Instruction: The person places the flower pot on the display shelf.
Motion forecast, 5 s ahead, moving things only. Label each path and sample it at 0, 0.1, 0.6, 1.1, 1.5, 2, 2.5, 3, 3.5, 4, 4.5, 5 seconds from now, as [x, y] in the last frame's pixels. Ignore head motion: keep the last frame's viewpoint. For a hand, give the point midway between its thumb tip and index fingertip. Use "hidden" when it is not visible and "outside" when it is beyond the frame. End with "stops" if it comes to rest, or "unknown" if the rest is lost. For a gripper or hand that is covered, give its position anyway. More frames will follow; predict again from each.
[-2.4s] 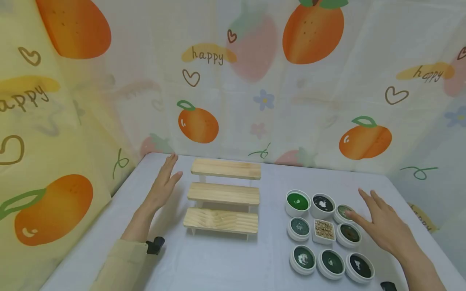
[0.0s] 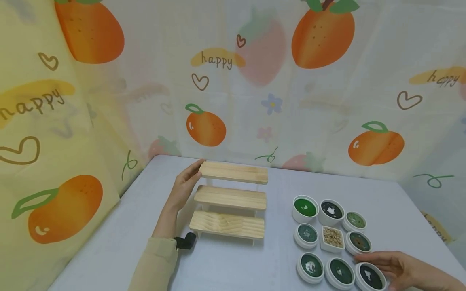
round white pot with very dark green filling: [371, 278] [371, 278] [371, 278] [371, 278] [374, 274] [369, 252] [337, 220] [307, 196] [288, 181] [271, 172] [252, 168] [234, 166]
right hand: [359, 261] [358, 262] [357, 266] [359, 268] [363, 265] [360, 245] [332, 217] [303, 194] [283, 180] [266, 173] [248, 168] [230, 165]

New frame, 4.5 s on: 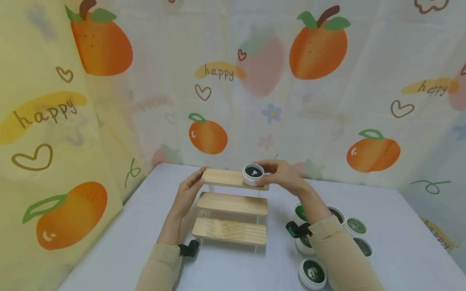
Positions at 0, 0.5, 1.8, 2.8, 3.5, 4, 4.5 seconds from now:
round white pot with very dark green filling: [253, 174] [236, 172] [215, 169] stops
right hand: [249, 173] [232, 171] [211, 168] [218, 160] [249, 152] [269, 156] [291, 167]

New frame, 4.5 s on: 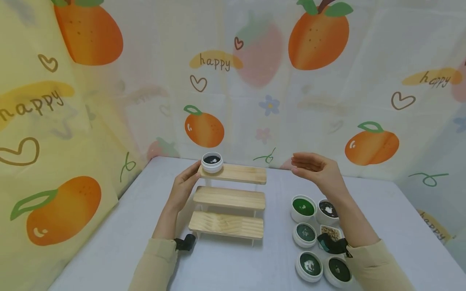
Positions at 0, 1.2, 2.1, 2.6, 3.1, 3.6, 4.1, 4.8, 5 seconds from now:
right hand: [289, 162] [331, 203] [338, 247] [337, 254] [335, 261] [331, 262] [331, 265] stops

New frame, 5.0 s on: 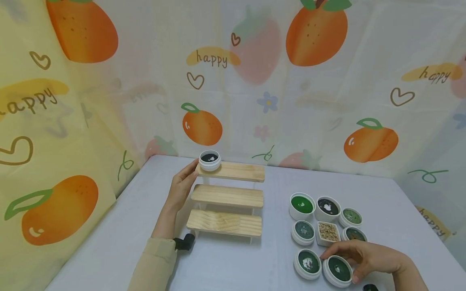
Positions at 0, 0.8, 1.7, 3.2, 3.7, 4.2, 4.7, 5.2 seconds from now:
round white pot with green filling: [338, 271] [340, 267] [329, 238] [289, 187] [278, 174] [263, 165] [249, 161] [239, 161]
right hand: [332, 265] [333, 261] [322, 233] [284, 185] [272, 172] [257, 163] [244, 159] [234, 159]

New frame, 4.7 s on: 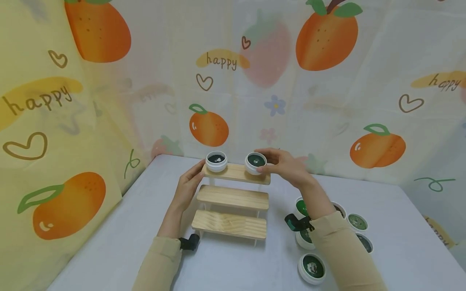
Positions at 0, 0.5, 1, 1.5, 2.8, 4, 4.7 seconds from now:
round white pot with green filling: [256, 163] [246, 163] [241, 163] stops
right hand: [251, 160] [241, 160] [236, 159] [236, 159] [242, 158] [295, 197] [309, 239]

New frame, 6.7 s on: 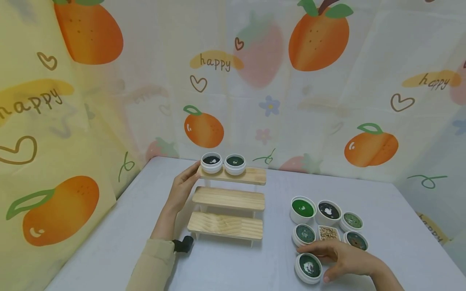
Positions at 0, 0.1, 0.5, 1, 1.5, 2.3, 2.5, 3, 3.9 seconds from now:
round white pot with white-marked green filling: [308, 268] [308, 268] [308, 268] [309, 268] [308, 269] [307, 255] [306, 248] [299, 225] [281, 181]
right hand: [306, 261] [306, 261] [305, 262] [305, 262] [304, 263] [303, 251] [301, 243] [294, 221] [277, 180]

